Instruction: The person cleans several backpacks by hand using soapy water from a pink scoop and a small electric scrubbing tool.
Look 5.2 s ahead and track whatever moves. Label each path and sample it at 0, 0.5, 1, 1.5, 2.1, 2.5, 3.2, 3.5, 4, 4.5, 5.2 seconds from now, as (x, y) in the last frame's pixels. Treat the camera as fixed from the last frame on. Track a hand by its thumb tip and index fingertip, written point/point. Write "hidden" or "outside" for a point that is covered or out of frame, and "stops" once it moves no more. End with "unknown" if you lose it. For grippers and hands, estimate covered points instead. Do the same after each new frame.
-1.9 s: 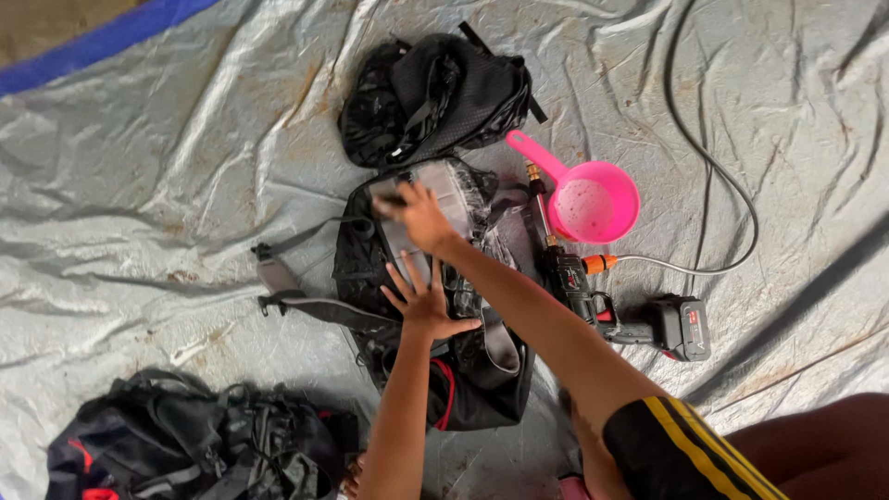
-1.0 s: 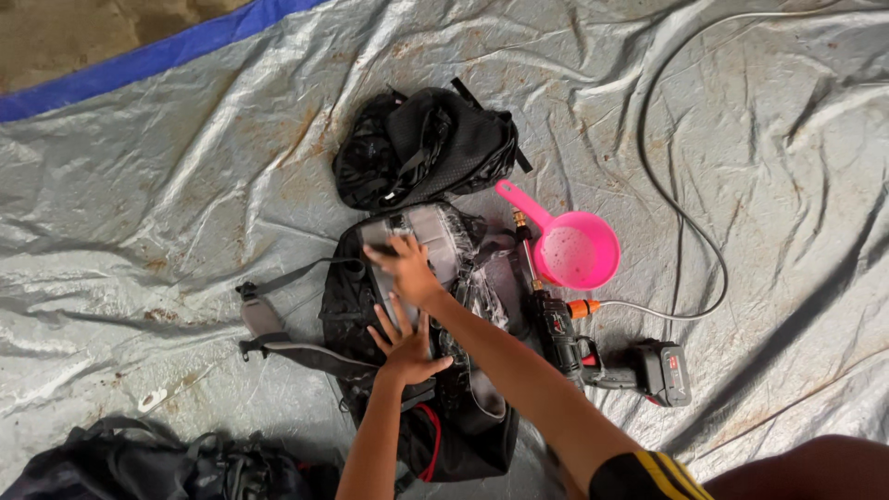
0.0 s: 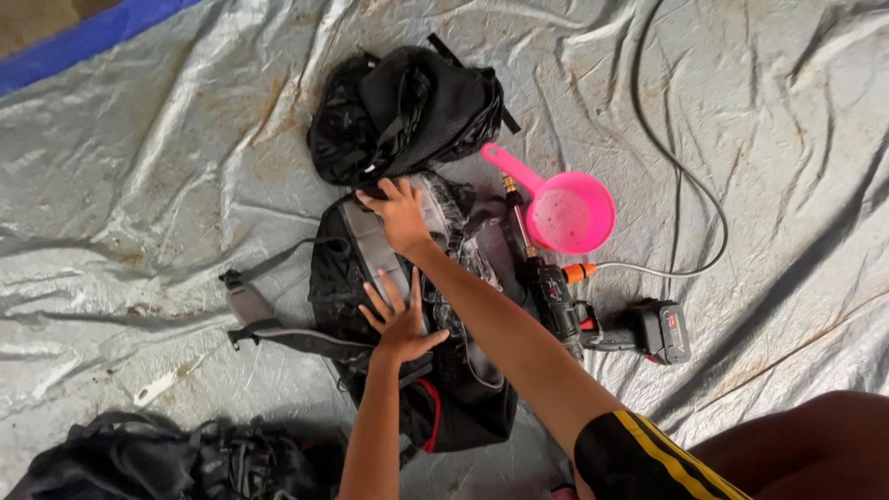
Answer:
small dark scrubbing brush: (378, 193) (373, 213) (383, 213) (400, 204) (424, 195) (375, 255) (354, 255) (342, 246) (347, 245) (390, 227) (396, 234)
left hand: (455, 329)/(415, 267) (449, 332)/(416, 276) (454, 330)/(414, 270) (448, 334)/(413, 275) (450, 333)/(414, 274) (450, 333)/(419, 288) (456, 331)/(422, 303) (447, 326)/(424, 284) (448, 328)/(427, 287) (451, 329)/(418, 278) (455, 328)/(420, 278)
right hand: (382, 220)/(359, 196) (373, 229)/(352, 219) (386, 230)/(359, 205) (390, 220)/(377, 187) (407, 208)/(405, 184) (369, 270)/(354, 251) (351, 254)/(328, 251) (341, 259)/(319, 244) (340, 250)/(328, 230) (384, 239)/(381, 219) (388, 262)/(382, 226)

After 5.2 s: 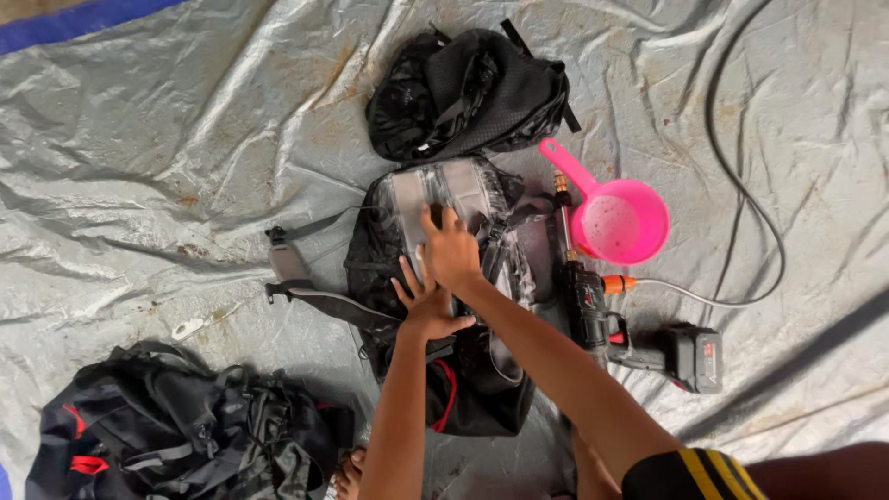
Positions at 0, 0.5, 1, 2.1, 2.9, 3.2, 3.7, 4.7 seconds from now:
small dark scrubbing brush: (436, 218) (440, 210) (437, 188) (446, 234) (386, 200) (400, 269) (409, 274) (431, 267)
left hand: (479, 321)/(451, 266) (477, 324)/(449, 264) (477, 322)/(450, 264) (435, 311)/(377, 267) (433, 310)/(379, 265) (426, 315)/(384, 268) (424, 315)/(386, 263) (441, 327)/(397, 266)
right hand: (423, 245)/(424, 208) (430, 227)/(430, 198) (429, 211)/(428, 182) (438, 253)/(437, 225) (383, 217)/(375, 191) (392, 284)/(382, 258) (400, 287)/(391, 266) (422, 287)/(417, 259)

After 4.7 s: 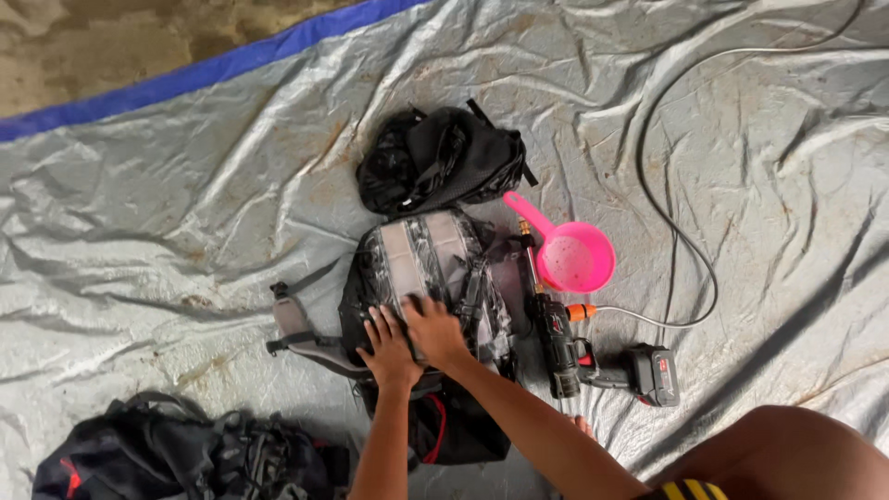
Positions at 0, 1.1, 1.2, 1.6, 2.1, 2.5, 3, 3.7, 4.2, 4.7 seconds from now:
small dark scrubbing brush: (417, 306) (444, 313) (443, 312) (443, 312) (443, 312) (440, 309) (418, 254) (434, 275) (437, 283) (436, 284)
left hand: (428, 362)/(386, 308) (435, 359)/(388, 308) (438, 361)/(388, 308) (438, 363)/(387, 308) (439, 361)/(386, 307) (439, 363)/(387, 308) (438, 360)/(388, 305) (438, 360)/(388, 305) (418, 344)/(387, 304) (375, 279)/(352, 261)
right hand: (410, 324)/(404, 299) (434, 332)/(430, 299) (434, 331)/(430, 299) (434, 331)/(428, 299) (434, 331)/(428, 299) (432, 327)/(426, 296) (408, 271)/(409, 245) (425, 291)/(423, 263) (434, 296)/(435, 272) (434, 296)/(436, 272)

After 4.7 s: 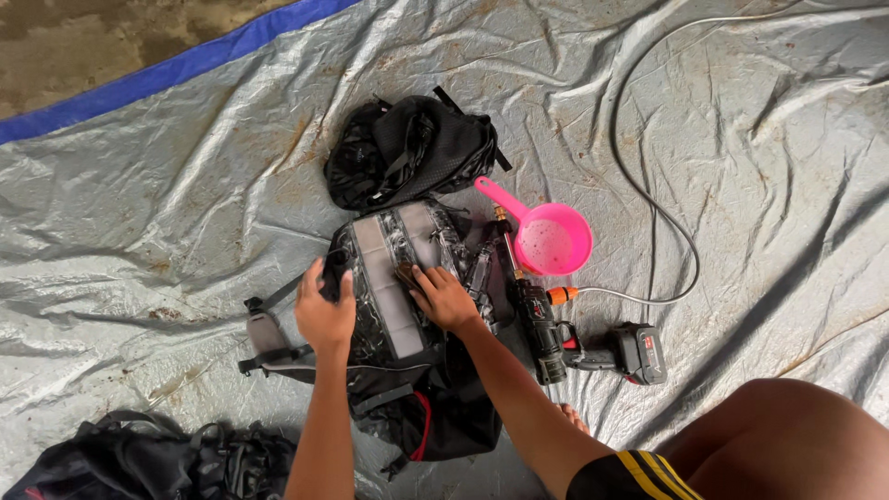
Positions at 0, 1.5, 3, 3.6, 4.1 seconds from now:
small dark scrubbing brush: (411, 278) (459, 265) (519, 216) (445, 197) (456, 231)
left hand: (347, 276)/(320, 260) (439, 363)/(377, 317) (441, 362)/(377, 311) (454, 364)/(385, 313) (456, 352)/(382, 305)
right hand: (410, 290)/(410, 266) (462, 284)/(447, 250) (500, 236)/(521, 221) (435, 212)/(439, 181) (445, 251)/(449, 220)

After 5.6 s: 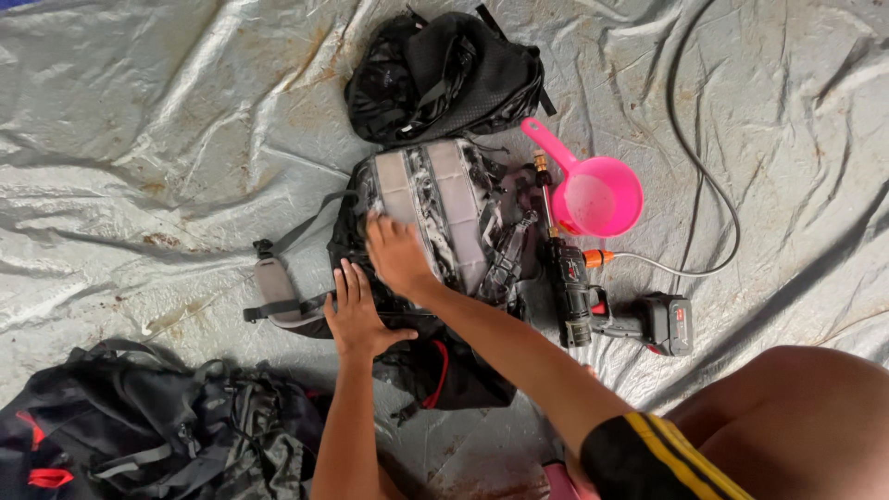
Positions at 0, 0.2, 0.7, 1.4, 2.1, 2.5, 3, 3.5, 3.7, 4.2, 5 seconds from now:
small dark scrubbing brush: (381, 226) (372, 262) (372, 278) (342, 225) (336, 196) (365, 168) (380, 228) (384, 235) (380, 260) (374, 244) (389, 302)
left hand: (417, 335)/(358, 267) (420, 334)/(356, 273) (415, 330)/(363, 292) (416, 325)/(361, 289) (419, 327)/(360, 289) (421, 328)/(360, 289) (418, 328)/(359, 288) (419, 328)/(359, 288) (420, 330)/(359, 288) (420, 329)/(361, 287) (371, 323)/(354, 285)
right hand: (366, 242)/(370, 212) (364, 274)/(358, 255) (370, 297)/(364, 288) (347, 236)/(329, 232) (329, 205)/(328, 205) (360, 173)/(355, 173) (367, 233)/(365, 227) (378, 245)/(368, 231) (373, 266)/(371, 259) (372, 256)/(359, 242) (384, 317)/(379, 309)

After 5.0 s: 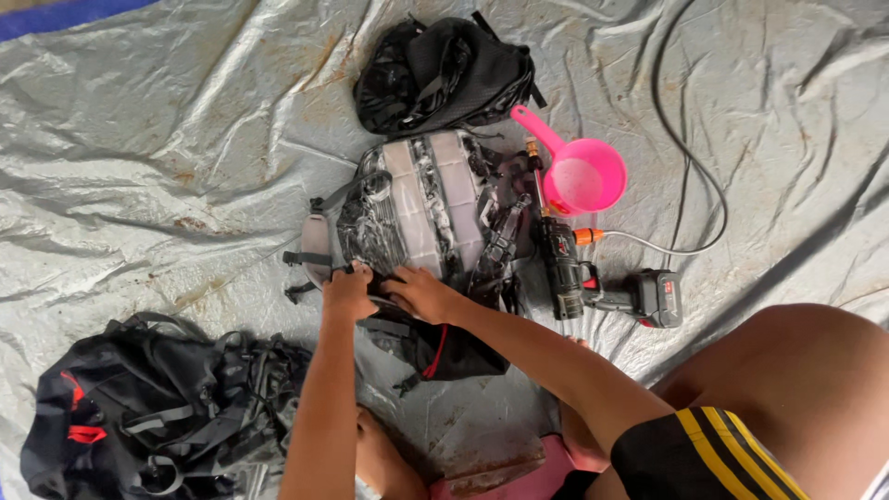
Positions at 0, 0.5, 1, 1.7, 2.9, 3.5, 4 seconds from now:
small dark scrubbing brush: (393, 283) (396, 276) (395, 269) (401, 303) (446, 218) (486, 267) (471, 299)
left hand: (378, 308)/(362, 273) (367, 271)/(379, 243) (362, 259)/(368, 221) (360, 266)/(370, 223) (354, 262)/(370, 219) (443, 303)/(444, 294) (454, 307)/(434, 281)
right hand: (389, 297)/(384, 290) (389, 293)/(387, 289) (392, 272)/(385, 268) (407, 318)/(385, 307) (450, 222)/(435, 210) (496, 273)/(487, 271) (481, 326)/(481, 298)

